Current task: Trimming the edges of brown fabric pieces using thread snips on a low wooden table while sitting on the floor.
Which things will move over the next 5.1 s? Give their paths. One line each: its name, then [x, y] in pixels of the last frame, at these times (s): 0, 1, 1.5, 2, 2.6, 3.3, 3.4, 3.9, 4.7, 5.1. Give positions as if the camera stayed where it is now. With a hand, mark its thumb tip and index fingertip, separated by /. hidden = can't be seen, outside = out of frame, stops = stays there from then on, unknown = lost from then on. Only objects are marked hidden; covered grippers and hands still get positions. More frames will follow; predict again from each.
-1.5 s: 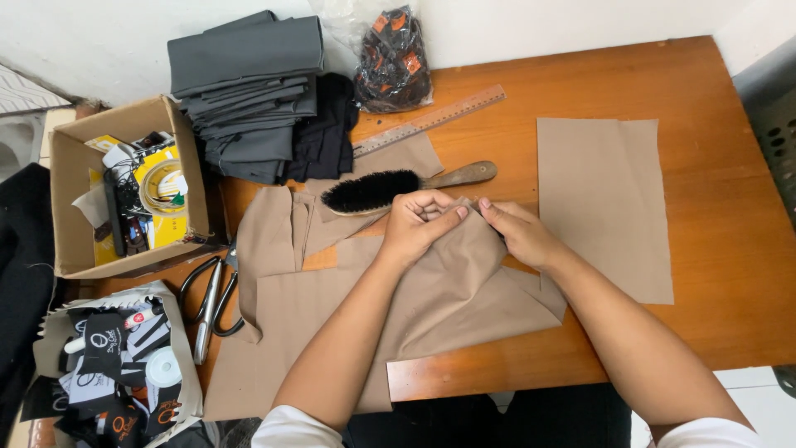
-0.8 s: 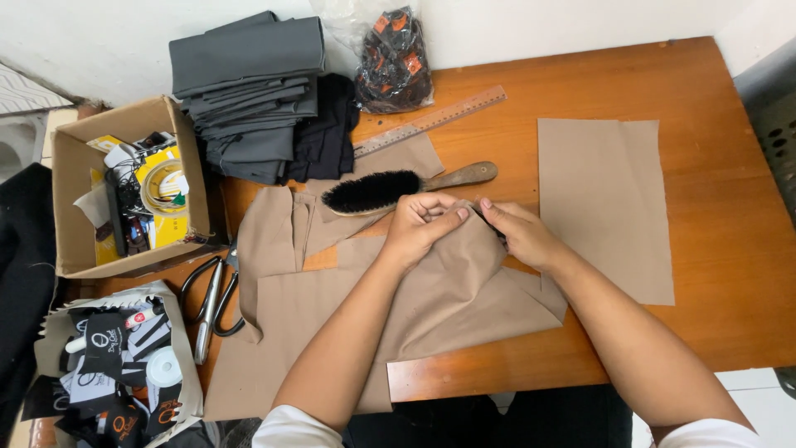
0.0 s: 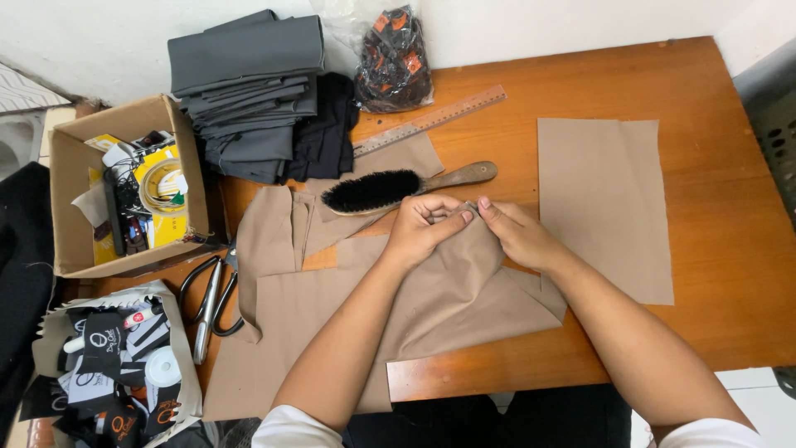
black thread snips: hidden hidden [505, 189] [517, 191] [500, 207] [489, 218] [487, 218] [509, 205] [521, 201] [517, 198]
left hand: [473, 215]/[473, 210] [469, 206]/[473, 205] [473, 208]/[477, 202] [482, 221]/[482, 210] [473, 206]/[477, 201] [473, 206]/[475, 201] [473, 208]/[475, 202] [429, 184]/[437, 184] [459, 201]/[456, 198] [470, 218]/[456, 196]
right hand: [486, 199]/[457, 222] [487, 194]/[468, 227] [493, 187]/[481, 197] [481, 196]/[485, 193] [508, 178]/[481, 211] [484, 191]/[483, 234] [485, 189]/[472, 226] [475, 224]/[475, 216] [488, 221]/[488, 214] [487, 209]/[488, 210]

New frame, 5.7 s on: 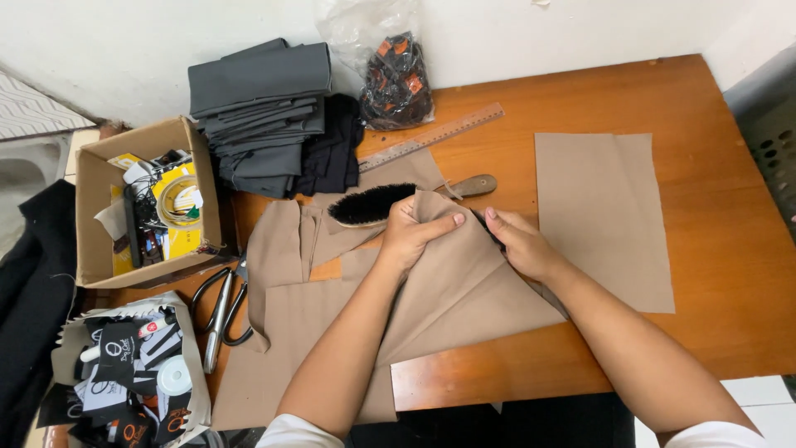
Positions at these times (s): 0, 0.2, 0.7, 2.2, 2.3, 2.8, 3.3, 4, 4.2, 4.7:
left hand: [462, 220]/[451, 208] [464, 219]/[451, 208] [461, 219]/[450, 210] [461, 222]/[452, 214] [463, 222]/[454, 214] [464, 222]/[455, 213] [465, 224]/[456, 216] [466, 220]/[457, 219] [473, 223]/[465, 222] [476, 223]/[466, 223]
right hand: [493, 213]/[472, 230] [497, 216]/[474, 237] [494, 215]/[470, 236] [488, 210]/[462, 236] [484, 209]/[457, 237] [492, 214]/[472, 237] [496, 214]/[474, 235] [485, 209]/[460, 236] [483, 210]/[458, 238] [492, 212]/[471, 237]

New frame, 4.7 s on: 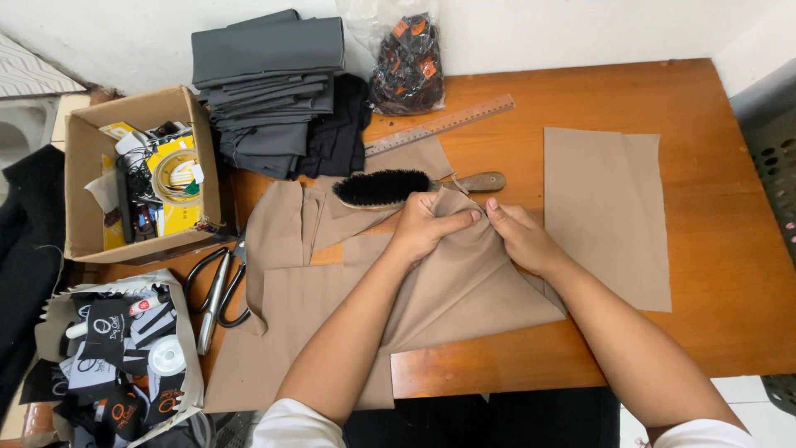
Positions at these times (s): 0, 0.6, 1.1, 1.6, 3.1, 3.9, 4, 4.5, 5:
large brown fabric piece: [463, 281] [463, 282] [463, 281] [463, 282] [462, 282] [465, 279] [466, 277] [452, 261] [451, 261]
black thread snips: hidden hidden hidden hidden hidden [510, 213] [512, 213] [519, 225] [531, 236]
left hand: [486, 213]/[476, 213] [481, 214]/[473, 213] [484, 215]/[474, 215] [481, 216]/[474, 214] [474, 211]/[472, 208] [465, 180]/[465, 189] [442, 164]/[452, 182] [377, 160]/[408, 134] [406, 158]/[424, 155]
right hand: [498, 204]/[475, 228] [496, 203]/[470, 226] [493, 202]/[467, 228] [491, 199]/[468, 232] [500, 203]/[473, 228] [473, 225]/[476, 218] [482, 229]/[486, 223] [491, 254]/[510, 250] [504, 273]/[536, 258]

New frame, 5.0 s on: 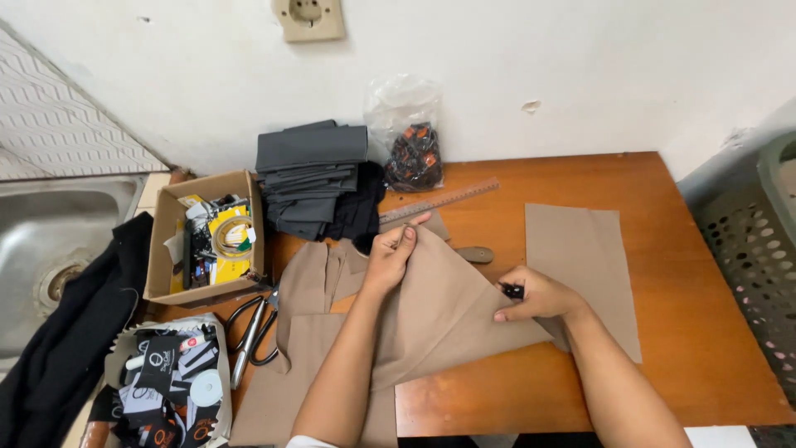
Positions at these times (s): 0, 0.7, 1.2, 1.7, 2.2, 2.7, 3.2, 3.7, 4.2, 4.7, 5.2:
large brown fabric piece: [448, 309] [426, 372] [450, 384] [452, 349] [462, 362] [479, 424] outside [483, 436] [476, 335] [452, 372] [453, 355]
black thread snips: [511, 290] [525, 379] [554, 387] [602, 379] outside outside outside [619, 423] [699, 406] outside outside
left hand: [412, 228]/[426, 226] outside outside [425, 441]/[424, 413] outside/[445, 447] outside outside [415, 417]/[413, 413] [405, 412]/[423, 414] outside outside
right hand: [491, 320]/[516, 308] [535, 367]/[512, 358] [534, 376]/[522, 358] [567, 358]/[575, 362] [530, 446]/outside outside outside [581, 424]/[611, 441] [653, 397]/[674, 400] outside outside

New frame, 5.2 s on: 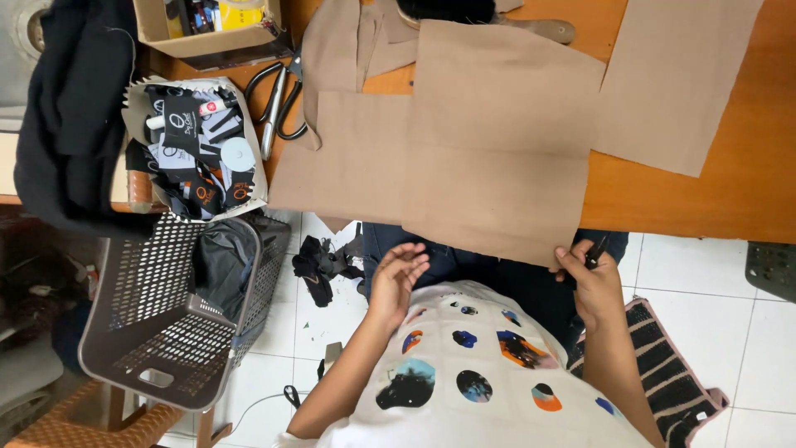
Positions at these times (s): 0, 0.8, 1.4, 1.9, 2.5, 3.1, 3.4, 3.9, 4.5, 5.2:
large brown fabric piece: [498, 143] [502, 148] [497, 152] [501, 159] [498, 157] [517, 132] [482, 132] [478, 122] [460, 120] [472, 132]
black thread snips: [593, 255] hidden hidden [533, 289] [590, 244] [589, 247] [595, 248] [597, 235] [583, 243] [601, 265]
left hand: [414, 266]/[415, 249] [429, 249]/[440, 263] [430, 251]/[435, 272] [432, 252]/[418, 279] [408, 248]/[408, 260] [525, 220]/[543, 185] [526, 158]/[533, 114] [538, 165]/[547, 123] [530, 210]/[541, 150] [509, 247]/[554, 178]
right hand: [555, 249]/[580, 268] [550, 246]/[571, 288] [489, 273]/[522, 289] [521, 253]/[537, 275] [579, 218]/[602, 247] [581, 221]/[601, 242] [584, 226]/[608, 240] [582, 217]/[602, 231] [565, 230]/[590, 228] [569, 246]/[585, 276]

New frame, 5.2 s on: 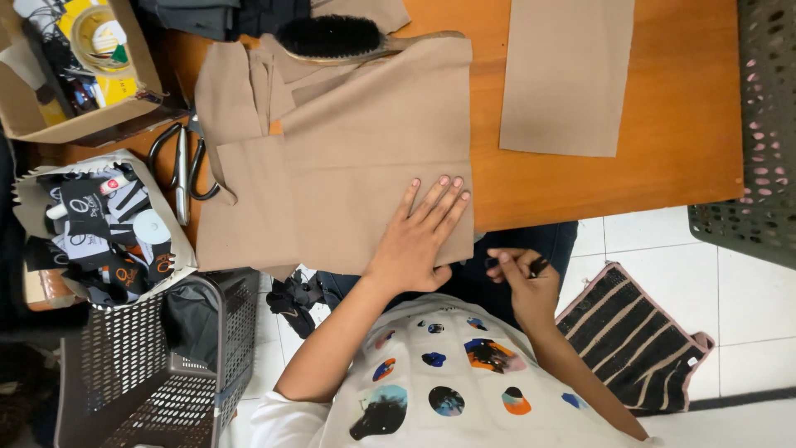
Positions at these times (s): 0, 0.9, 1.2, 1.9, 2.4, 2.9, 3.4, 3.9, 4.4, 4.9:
large brown fabric piece: [379, 162] [384, 153] [388, 162] [396, 167] stops
black thread snips: [536, 266] [493, 269] [488, 275] [487, 261] [487, 256] [487, 259] [488, 261] [488, 262] [488, 263] hidden
left hand: [443, 267]/[468, 193] [430, 255]/[428, 251] [451, 268]/[452, 269] [474, 276]/[473, 290] [478, 280]/[477, 284] [478, 277]/[477, 283] [472, 279]/[472, 285] [470, 281]/[468, 288] [468, 283]/[467, 289] [475, 280]/[469, 293]
right hand: [503, 252]/[523, 280] [498, 257]/[474, 261] [498, 260]/[467, 271] [501, 254]/[477, 279] [503, 250]/[481, 278] [500, 248]/[478, 277] [499, 246]/[475, 278] [496, 245]/[472, 277] [496, 247]/[473, 276] [496, 251]/[473, 284]

